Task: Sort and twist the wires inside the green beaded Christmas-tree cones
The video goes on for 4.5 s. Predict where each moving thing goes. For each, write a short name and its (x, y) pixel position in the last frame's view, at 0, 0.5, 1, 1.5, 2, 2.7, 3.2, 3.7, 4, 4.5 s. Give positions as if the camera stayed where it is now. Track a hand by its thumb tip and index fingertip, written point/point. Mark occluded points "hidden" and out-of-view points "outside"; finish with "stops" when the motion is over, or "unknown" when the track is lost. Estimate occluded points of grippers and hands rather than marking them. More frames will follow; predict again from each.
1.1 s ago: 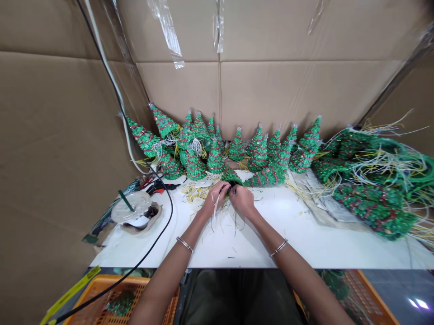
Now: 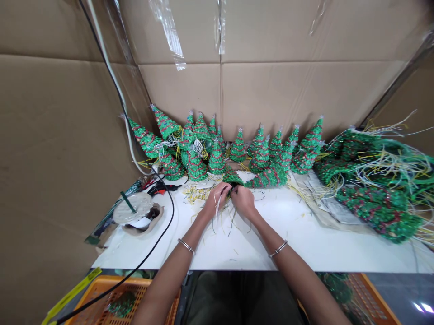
right hand: (233, 191)/(233, 192) (233, 192)/(231, 195) (228, 204)/(227, 210) (230, 194)/(232, 194) (230, 193)/(231, 197) (237, 192)/(236, 192) (234, 191)/(234, 190) (234, 190)/(233, 191) (235, 191)/(235, 192) (239, 194)/(236, 194)

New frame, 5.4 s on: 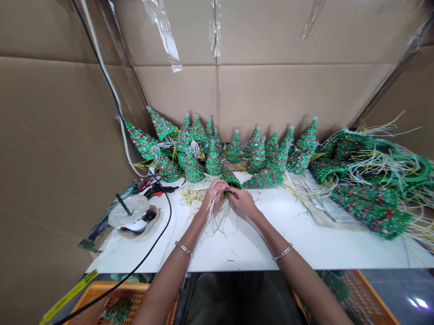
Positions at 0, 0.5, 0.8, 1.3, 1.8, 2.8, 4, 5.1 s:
right hand: (231, 193)/(225, 190) (229, 195)/(225, 193) (228, 195)/(227, 194) (228, 196)/(227, 194) (226, 196)/(226, 198) (232, 198)/(231, 196) (228, 198)/(227, 201) (242, 186)/(239, 181)

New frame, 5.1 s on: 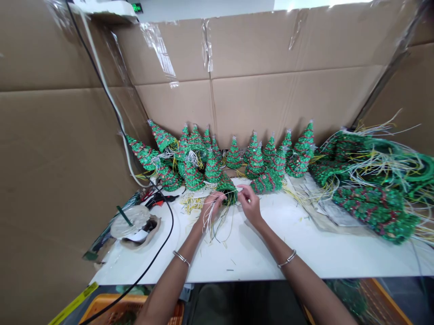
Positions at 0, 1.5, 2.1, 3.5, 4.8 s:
right hand: (239, 192)/(236, 187) (226, 200)/(227, 209) (228, 199)/(229, 206) (236, 203)/(237, 204) (227, 202)/(229, 204)

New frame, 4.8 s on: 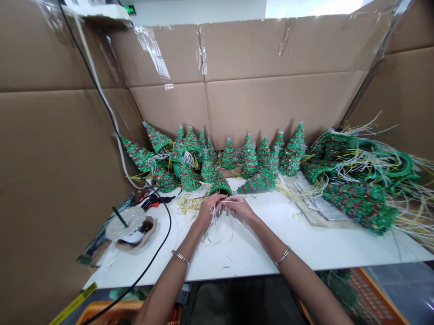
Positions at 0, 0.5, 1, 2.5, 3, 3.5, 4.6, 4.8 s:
left hand: (223, 202)/(227, 198) (217, 194)/(221, 195) (214, 190)/(213, 193) unknown
right hand: (223, 202)/(225, 204) (225, 200)/(225, 206) (216, 202)/(211, 187) (216, 199)/(207, 200) (218, 192)/(213, 198) (220, 191)/(217, 197) stops

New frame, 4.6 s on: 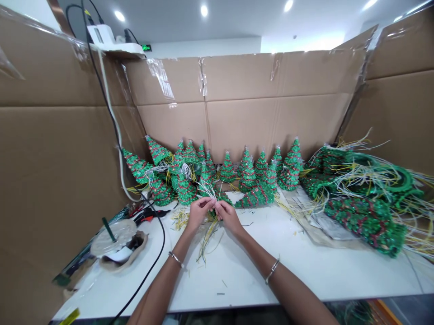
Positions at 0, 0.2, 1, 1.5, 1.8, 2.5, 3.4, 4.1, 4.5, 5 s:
left hand: (217, 202)/(215, 203) (216, 201)/(215, 202) (200, 195)/(199, 195) (196, 195)/(196, 195) (196, 195)/(195, 197) (205, 198)/(205, 199) (215, 203)/(214, 206) (218, 204)/(217, 205) (217, 203)/(216, 204) (213, 200)/(212, 202)

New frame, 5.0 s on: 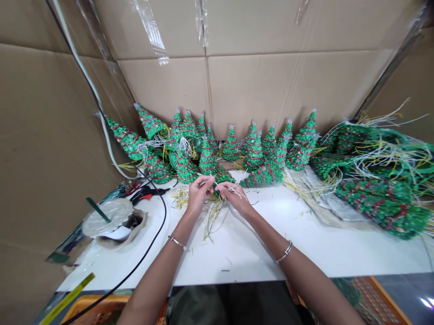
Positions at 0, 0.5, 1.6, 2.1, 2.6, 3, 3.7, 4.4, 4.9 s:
left hand: (214, 179)/(213, 180) (191, 170)/(190, 177) (228, 189)/(229, 187) (232, 200)/(235, 192) (221, 183)/(218, 188) (221, 182)/(217, 187) (219, 182)/(216, 180) (201, 175)/(200, 177) (187, 172)/(188, 175)
right hand: (219, 187)/(215, 191) (219, 188)/(217, 193) (215, 196)/(211, 193) unknown

